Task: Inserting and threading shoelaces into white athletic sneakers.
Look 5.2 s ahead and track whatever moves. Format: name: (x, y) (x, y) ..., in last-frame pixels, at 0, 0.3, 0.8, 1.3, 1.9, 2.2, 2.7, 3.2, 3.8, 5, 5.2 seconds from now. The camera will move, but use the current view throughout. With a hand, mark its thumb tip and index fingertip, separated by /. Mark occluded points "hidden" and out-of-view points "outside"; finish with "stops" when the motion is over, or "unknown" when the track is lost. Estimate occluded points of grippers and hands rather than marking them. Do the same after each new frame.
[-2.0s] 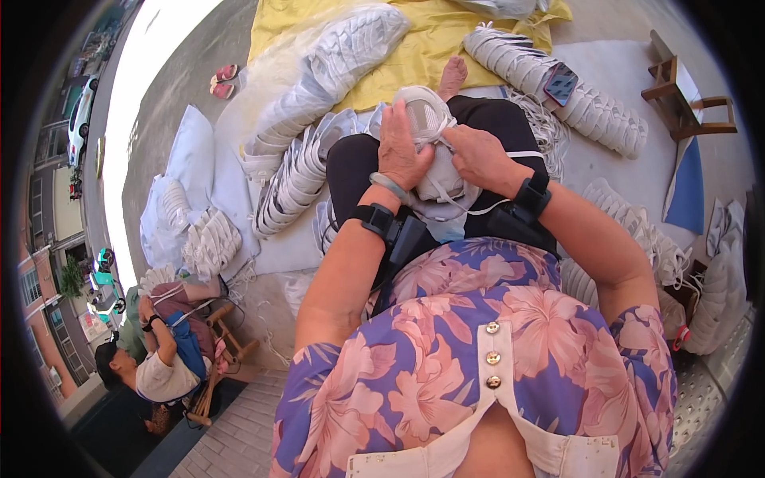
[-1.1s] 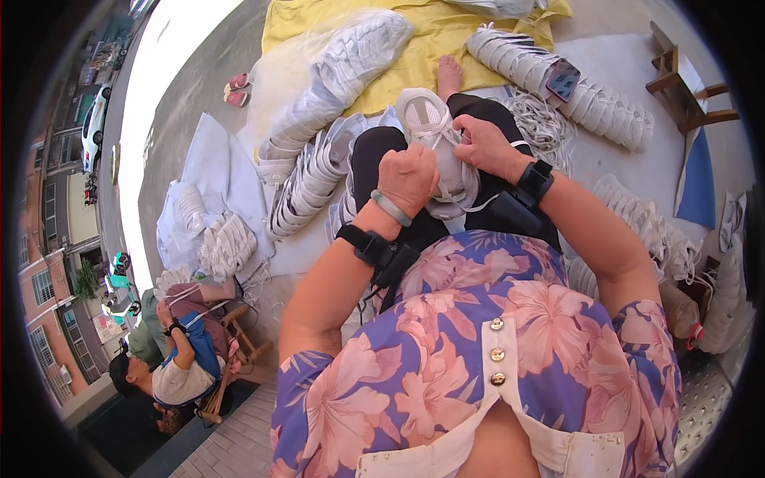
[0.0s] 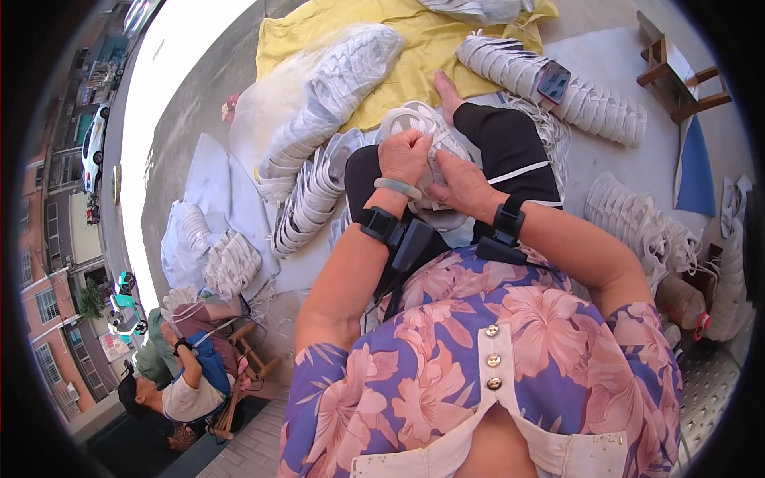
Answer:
white sneaker upper: (428, 161) (424, 164) (420, 158) (431, 169) (435, 163) (430, 166) (435, 159) (440, 154) (443, 159) (435, 158) (435, 158)
white flat shoelace: (430, 146) (422, 158) (420, 143) (415, 162) (418, 155) (431, 136) (448, 128) (426, 153) (427, 149) (435, 153) (437, 150)
left hand: (432, 140)/(420, 149) (422, 174)/(420, 187) (404, 143)/(409, 155) (416, 176)/(414, 187) (422, 174)/(417, 184) (414, 171)/(414, 181) (425, 163)/(426, 169) (362, 204)/(367, 215) (343, 187)/(356, 195) (474, 179)/(462, 143) (492, 175)/(482, 133)
right hand: (433, 189)/(438, 163) (440, 198)/(444, 171) (432, 182)/(436, 166) (418, 129)/(400, 130) (413, 113)/(410, 112) (464, 61)/(462, 59) (502, 122)/(504, 107) (452, 171)/(467, 160) (477, 152)/(478, 160) (457, 166)/(453, 165) (488, 130)/(478, 128)

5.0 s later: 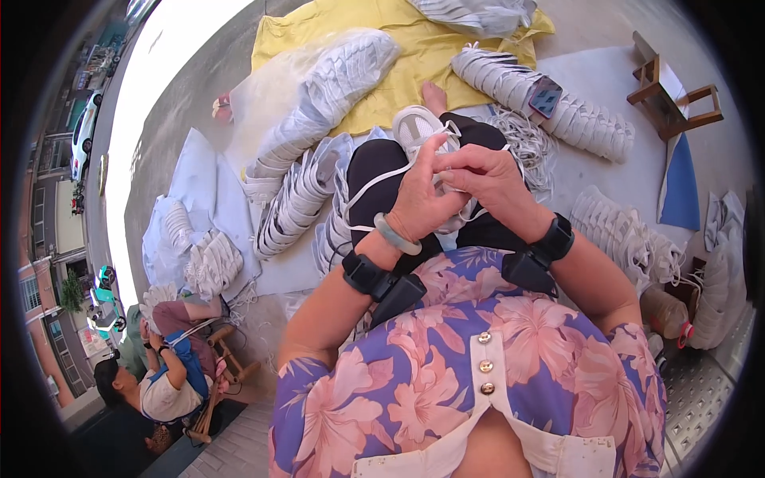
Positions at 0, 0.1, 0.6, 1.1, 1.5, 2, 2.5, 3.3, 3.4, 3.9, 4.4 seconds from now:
white sneaker upper: (433, 158) (433, 158) (433, 158) (433, 158) (423, 161) stops
white flat shoelace: (428, 155) (431, 152) (521, 190) (493, 209) (428, 152) (428, 153) (431, 162) (425, 165) (425, 165) (436, 173) (447, 184)
left hand: (465, 183)/(454, 148) (483, 179)/(474, 139) (485, 225)/(475, 224) (466, 225)/(462, 227) (463, 221)/(460, 222) (469, 202)/(459, 209) (473, 225)/(464, 232) (464, 232)/(460, 232) (466, 232)/(460, 232) (467, 229)/(461, 229) (467, 224)/(457, 226)
right hand: (450, 169)/(446, 168) (482, 134)/(473, 132) (656, 73)/(651, 76) (560, 135)/(569, 138) (431, 172)/(458, 168) (446, 167)/(454, 174) (446, 162)/(455, 168) (421, 144)/(423, 139) (421, 144)/(423, 139) (428, 150)/(432, 148) (421, 154)/(424, 151)

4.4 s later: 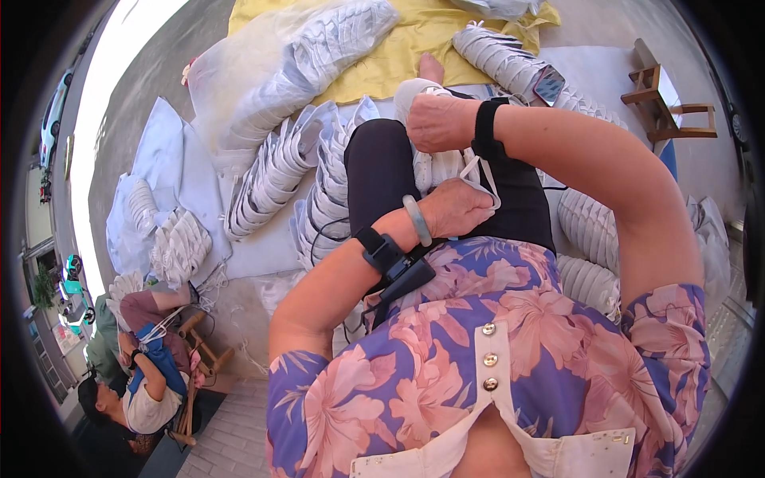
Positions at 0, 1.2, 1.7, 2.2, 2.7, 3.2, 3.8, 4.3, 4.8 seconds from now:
white flat shoelace: (466, 167) (454, 159) (459, 148) (477, 148) (485, 149) (493, 163) (441, 137) (441, 134) (400, 149)
left hand: (488, 213)/(475, 213) (489, 209)/(474, 210) (518, 206)/(512, 223) (541, 233)/(537, 226) (544, 239)/(547, 230) (449, 212)/(448, 209) (393, 154)/(391, 127) (396, 147)/(394, 148) (206, 233)/(204, 233)
right hand: (435, 131)/(439, 127) (426, 104)/(429, 100) (419, 113)/(429, 100) (463, 133)/(459, 130) (453, 160)/(451, 145) (565, 177)/(565, 177) (492, 156)/(485, 140) (513, 140)/(515, 140) (459, 78)/(459, 77)

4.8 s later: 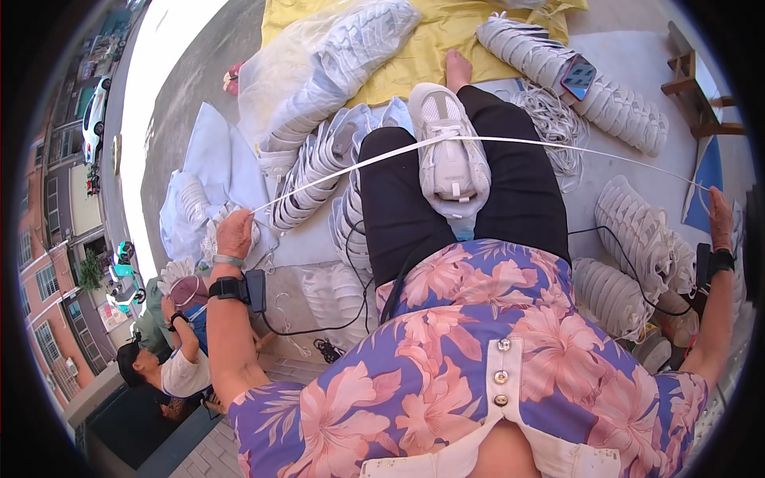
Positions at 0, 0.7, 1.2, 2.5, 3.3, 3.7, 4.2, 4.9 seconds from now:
white sneaker upper: (449, 148) (449, 148) (475, 138) (472, 138) (482, 132) stops
white flat shoelace: (446, 137) (445, 139) (481, 122) (483, 118) (476, 123) (472, 122) stops
left hand: (254, 196)/(252, 196) (300, 225)/(298, 247) (489, 153)/(489, 133) (473, 152)/(477, 142) (457, 139)/(463, 137) (459, 128)/(459, 140) (456, 116)/(455, 128) (472, 147)/(465, 118)
right hand: (518, 70)/(519, 69) (622, 205)/(620, 212) (512, 128)/(508, 133) (501, 122)/(507, 121) (472, 149)/(472, 163) (490, 151)/(479, 140) (492, 137)/(478, 120) (479, 138)/(476, 134)

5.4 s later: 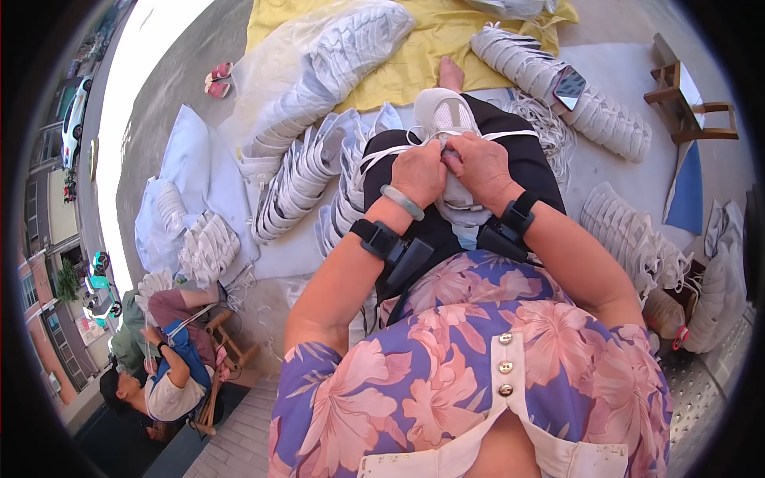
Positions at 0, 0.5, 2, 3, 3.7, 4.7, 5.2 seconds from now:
white flat shoelace: (447, 137) (446, 138) (456, 147) (459, 156) (470, 141) (466, 146) (442, 150)
left hand: (437, 160)/(435, 154) (440, 158)/(443, 138) (432, 160)/(431, 144) (424, 131)/(423, 140) (455, 154)/(457, 145) (424, 180)/(419, 177) (308, 253)/(298, 248)
right hand: (448, 156)/(449, 148) (454, 150)/(456, 147) (492, 176)/(485, 156) (589, 252)/(590, 248) (474, 172)/(480, 145) (490, 167)/(481, 139) (478, 169)/(479, 152)

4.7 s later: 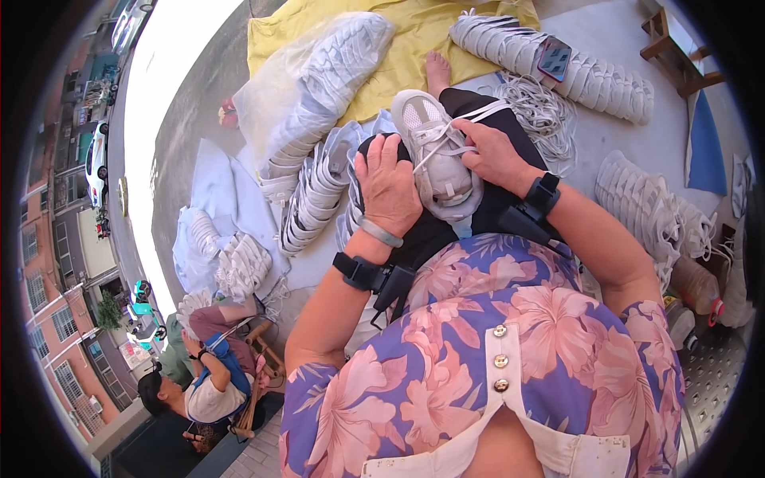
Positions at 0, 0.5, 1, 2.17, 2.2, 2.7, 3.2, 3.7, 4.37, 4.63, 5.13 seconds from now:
white sneaker upper: (436, 152) (426, 156) (430, 156) (427, 159) (425, 159) (493, 134) (419, 149) stops
white flat shoelace: (439, 137) (423, 146) (430, 143) (418, 159) (416, 159) (481, 171) (403, 142) (412, 134) (421, 135) (413, 148) (403, 148)
left hand: (404, 178)/(400, 175) (322, 259)/(313, 255) (422, 164)/(408, 164) (351, 229)/(345, 225) (356, 224)/(349, 221) (469, 252)/(471, 238) (411, 232)/(413, 228) (334, 216)/(328, 197) (279, 255)/(275, 259) (267, 281)/(265, 286) (268, 269)/(277, 285)
right hand: (466, 153)/(454, 127) (453, 157)/(453, 141) (455, 121)/(445, 112) (460, 158)/(471, 152) (461, 164)/(470, 156) (531, 132)/(517, 127) (450, 138)/(456, 135) (503, 131)/(501, 126) (436, 54)/(435, 54) (421, 62)/(420, 61) (599, 159)/(594, 167)

